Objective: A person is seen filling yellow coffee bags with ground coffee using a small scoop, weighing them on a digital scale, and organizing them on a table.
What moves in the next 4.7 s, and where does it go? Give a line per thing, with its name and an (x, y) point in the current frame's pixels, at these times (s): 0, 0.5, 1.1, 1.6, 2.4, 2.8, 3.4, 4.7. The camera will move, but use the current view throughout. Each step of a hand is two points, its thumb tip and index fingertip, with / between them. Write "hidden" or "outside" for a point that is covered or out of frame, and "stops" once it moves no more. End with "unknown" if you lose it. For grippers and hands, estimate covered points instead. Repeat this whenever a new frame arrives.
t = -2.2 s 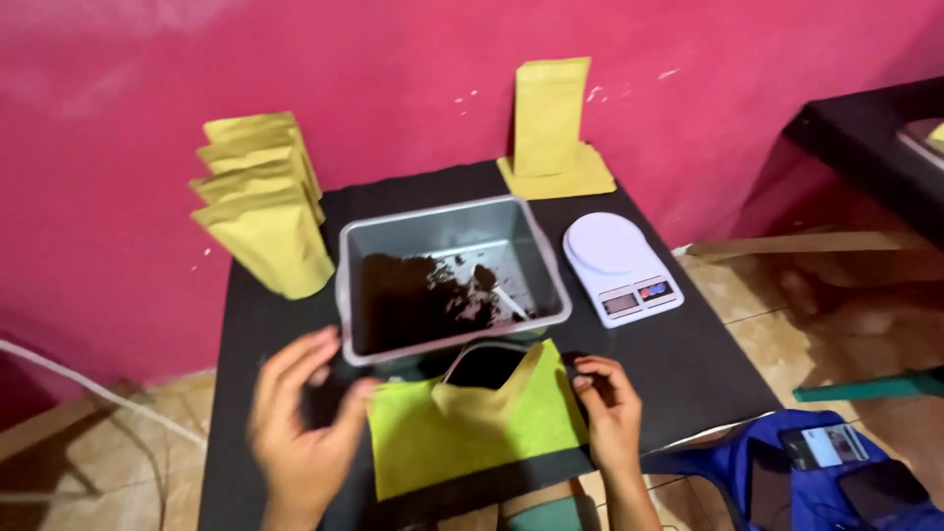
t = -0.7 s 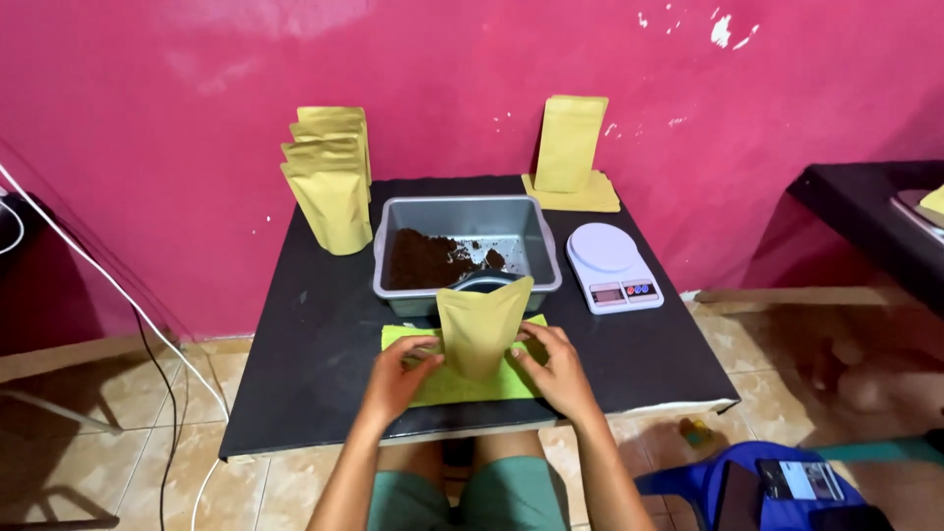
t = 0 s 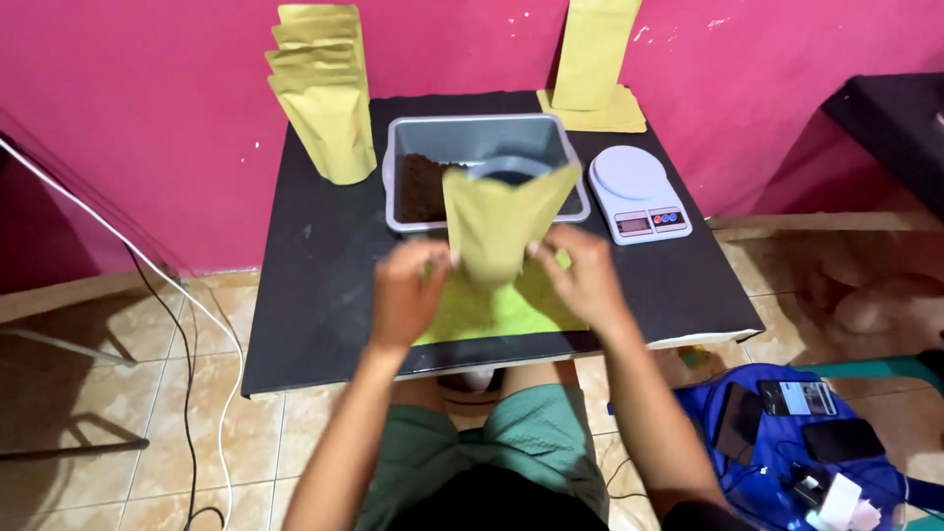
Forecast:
filled yellow coffee pouch: (499, 224) (496, 275) (497, 279) (497, 280) (493, 279) (496, 278) (509, 271) (513, 274)
left hand: (453, 261)/(451, 252) (458, 314)/(454, 302) (463, 315)/(456, 300) (463, 311)/(461, 306) (446, 313)/(447, 289) (512, 258)/(481, 175) (510, 237)/(501, 218) (499, 244)/(495, 233)
right hand: (533, 252)/(531, 246) (528, 304)/(527, 286) (527, 303)/(527, 278) (524, 296)/(522, 288) stops

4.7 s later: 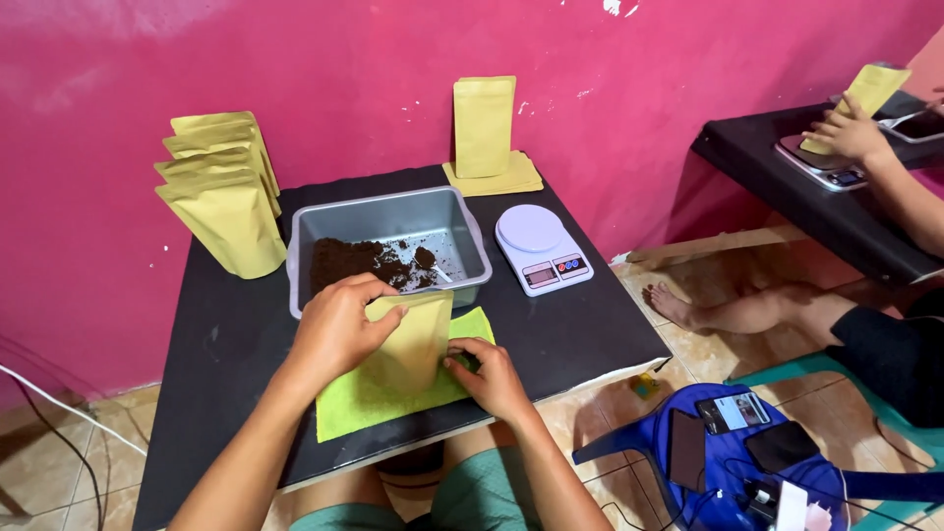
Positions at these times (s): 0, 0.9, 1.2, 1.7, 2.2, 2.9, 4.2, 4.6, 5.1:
left hand: (401, 313)/(398, 303) (402, 311)/(395, 306) (415, 317)/(403, 299) (421, 310)/(410, 298) (407, 312)/(399, 304) (409, 308)/(402, 301) (379, 314)/(373, 310) (378, 337)/(359, 289) (462, 341)/(360, 357)
right hand: (447, 364)/(443, 349) (447, 363)/(443, 351) (446, 362)/(444, 350) (447, 363)/(442, 349) (446, 362)/(443, 343) (416, 306)/(415, 301) (421, 303)/(420, 301) (444, 304)/(440, 281) (500, 324)/(479, 312)

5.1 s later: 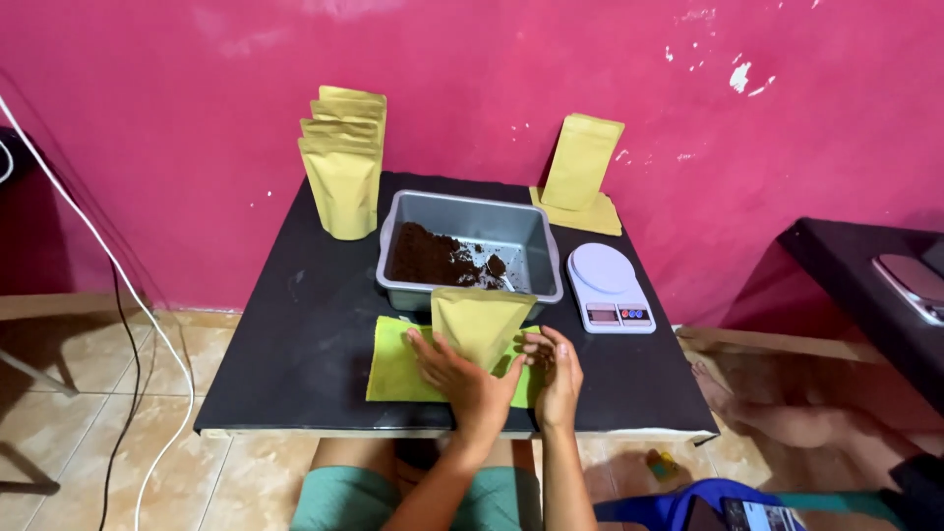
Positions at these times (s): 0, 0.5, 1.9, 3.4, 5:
filled yellow coffee pouch: (478, 329) (433, 316) (338, 210) stops
left hand: (523, 352)/(433, 335) (464, 349)/(403, 331) (373, 513)/(395, 487) (451, 517)/(453, 509) unknown
right hand: (563, 347)/(544, 331) (577, 350)/(563, 335) (539, 349)/(542, 341) (529, 355)/(528, 347) (544, 163)/(610, 142)

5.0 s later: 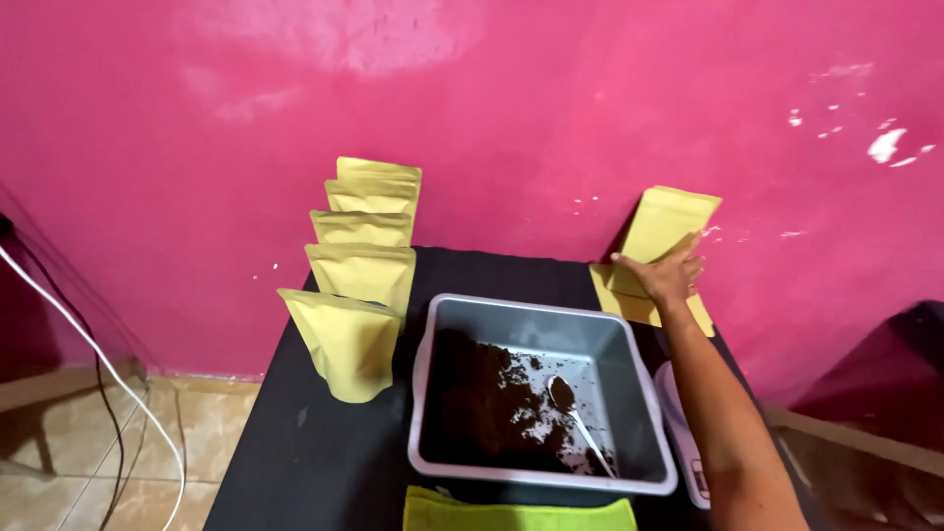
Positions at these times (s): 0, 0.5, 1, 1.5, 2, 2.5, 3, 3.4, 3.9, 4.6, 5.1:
empty yellow coffee pouch: (665, 240) (690, 227) (734, 380) outside outside outside outside outside outside (624, 415) (560, 385)
right hand: (613, 253)/(706, 228) (639, 253)/(736, 216) (624, 395)/(883, 413) outside outside outside outside outside outside (728, 482)/(716, 403) (653, 447)/(669, 354)

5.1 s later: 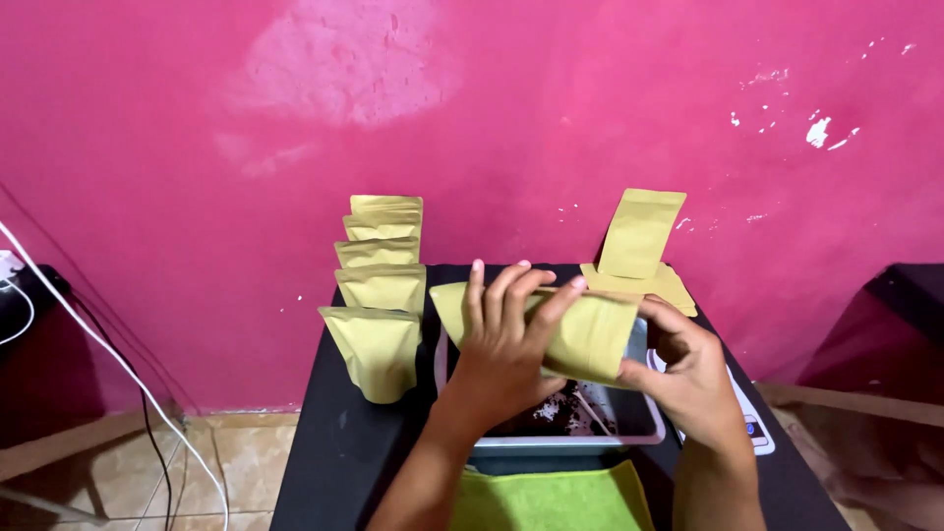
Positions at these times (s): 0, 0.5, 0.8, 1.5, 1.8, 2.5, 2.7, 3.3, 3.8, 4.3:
empty yellow coffee pouch: (541, 327) (472, 299) (499, 308) (522, 307) (556, 294) (565, 332) (504, 282) (515, 271) (540, 290) (536, 276)
left hand: (568, 361)/(572, 280) (523, 329)/(484, 258) (514, 334)/(499, 257) (594, 347)/(548, 255) (575, 323)/(546, 263) (553, 416)/(551, 262) (552, 371)/(489, 238) (494, 317)/(424, 232) (459, 269)/(444, 256) (450, 257)/(437, 255)
right hand: (609, 362)/(615, 299) (594, 445)/(607, 273) (558, 433)/(555, 286) (588, 332)/(595, 321) (620, 312)/(612, 321) (664, 368)/(646, 288) (610, 373)/(643, 248) (593, 390)/(558, 266) (659, 328)/(576, 294) (649, 277)/(568, 289)

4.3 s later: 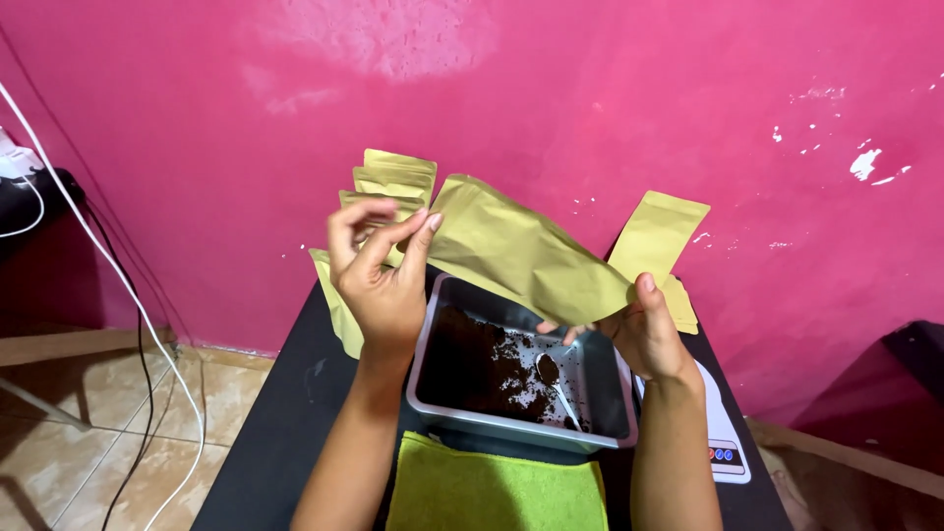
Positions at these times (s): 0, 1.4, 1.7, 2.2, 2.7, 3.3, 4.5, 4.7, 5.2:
empty yellow coffee pouch: (528, 254) (538, 240) (559, 249) (559, 255) (554, 242) (484, 281) (519, 302) (558, 335) (577, 363)
left hand: (440, 216)/(425, 211) (447, 224)/(431, 213) (460, 238)/(448, 221) (458, 242)/(456, 240) (459, 230)/(432, 206) (442, 264)/(350, 207) (555, 429)/(473, 202) (577, 437)/(528, 232) (587, 423)/(587, 273)
right hand: (648, 276)/(562, 277) (622, 282)/(622, 273) (652, 279)/(645, 269) (660, 278)/(653, 267) (646, 267)/(641, 260) (568, 310)/(556, 308) (510, 405)/(531, 254) (510, 389)/(535, 249) (527, 351)/(552, 238)

